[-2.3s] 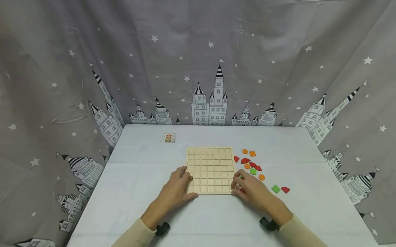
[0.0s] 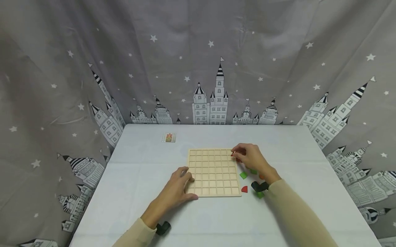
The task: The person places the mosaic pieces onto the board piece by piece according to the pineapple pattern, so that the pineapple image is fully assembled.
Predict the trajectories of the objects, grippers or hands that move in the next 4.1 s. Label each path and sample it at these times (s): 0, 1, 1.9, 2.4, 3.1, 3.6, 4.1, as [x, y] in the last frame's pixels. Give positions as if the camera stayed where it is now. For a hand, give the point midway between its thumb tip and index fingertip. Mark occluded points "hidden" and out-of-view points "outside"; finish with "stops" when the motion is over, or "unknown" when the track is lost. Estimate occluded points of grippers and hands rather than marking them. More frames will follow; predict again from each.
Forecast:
red triangle mosaic piece: [233, 152] [212, 159] stops
right hand: [225, 154] [203, 158] [211, 157] [228, 151] [242, 152] stops

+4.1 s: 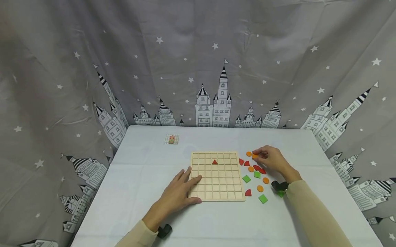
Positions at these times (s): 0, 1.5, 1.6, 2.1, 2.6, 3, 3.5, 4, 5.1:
orange square mosaic piece: [255, 156] [219, 168] [217, 168] stops
right hand: [246, 156] [211, 168] [210, 168] [208, 169] [206, 169] [206, 168] [215, 163] [226, 160] [234, 160]

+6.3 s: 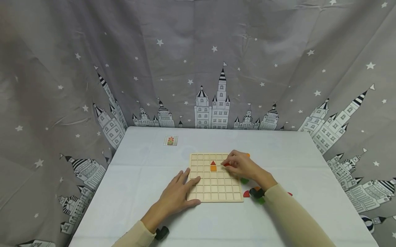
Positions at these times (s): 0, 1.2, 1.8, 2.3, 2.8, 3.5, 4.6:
red quarter-circle mosaic piece: [226, 165] [221, 169] stops
right hand: [217, 167] [213, 169] [211, 169] [213, 168] [223, 165] [234, 165] [230, 163]

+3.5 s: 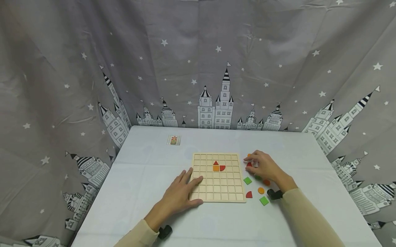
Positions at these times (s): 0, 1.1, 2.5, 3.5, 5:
red quarter-circle mosaic piece: [249, 165] [244, 163] [212, 168] stops
right hand: [237, 165] [233, 163] [201, 170] [201, 168] [225, 168]

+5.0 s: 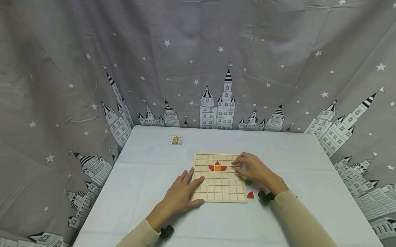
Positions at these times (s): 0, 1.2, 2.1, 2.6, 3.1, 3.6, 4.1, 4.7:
orange circle mosaic piece: hidden [254, 171] [248, 170] [233, 171] [222, 174] [219, 175] stops
right hand: [226, 168] [243, 171] [238, 170] [225, 171] [214, 176] [211, 177] [210, 176] [223, 171]

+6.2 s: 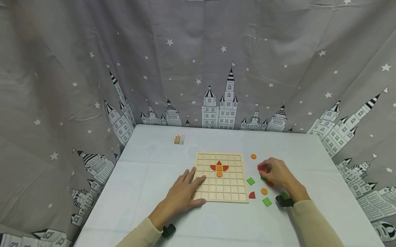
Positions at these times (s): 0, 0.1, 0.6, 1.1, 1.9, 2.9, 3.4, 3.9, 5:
red quarter-circle mosaic piece: [262, 169] [262, 169] [259, 166] [255, 165] [233, 169] [226, 173] stops
right hand: [250, 170] [251, 170] [248, 168] [244, 166] [224, 168] [218, 172] [218, 174] [219, 175] [244, 171]

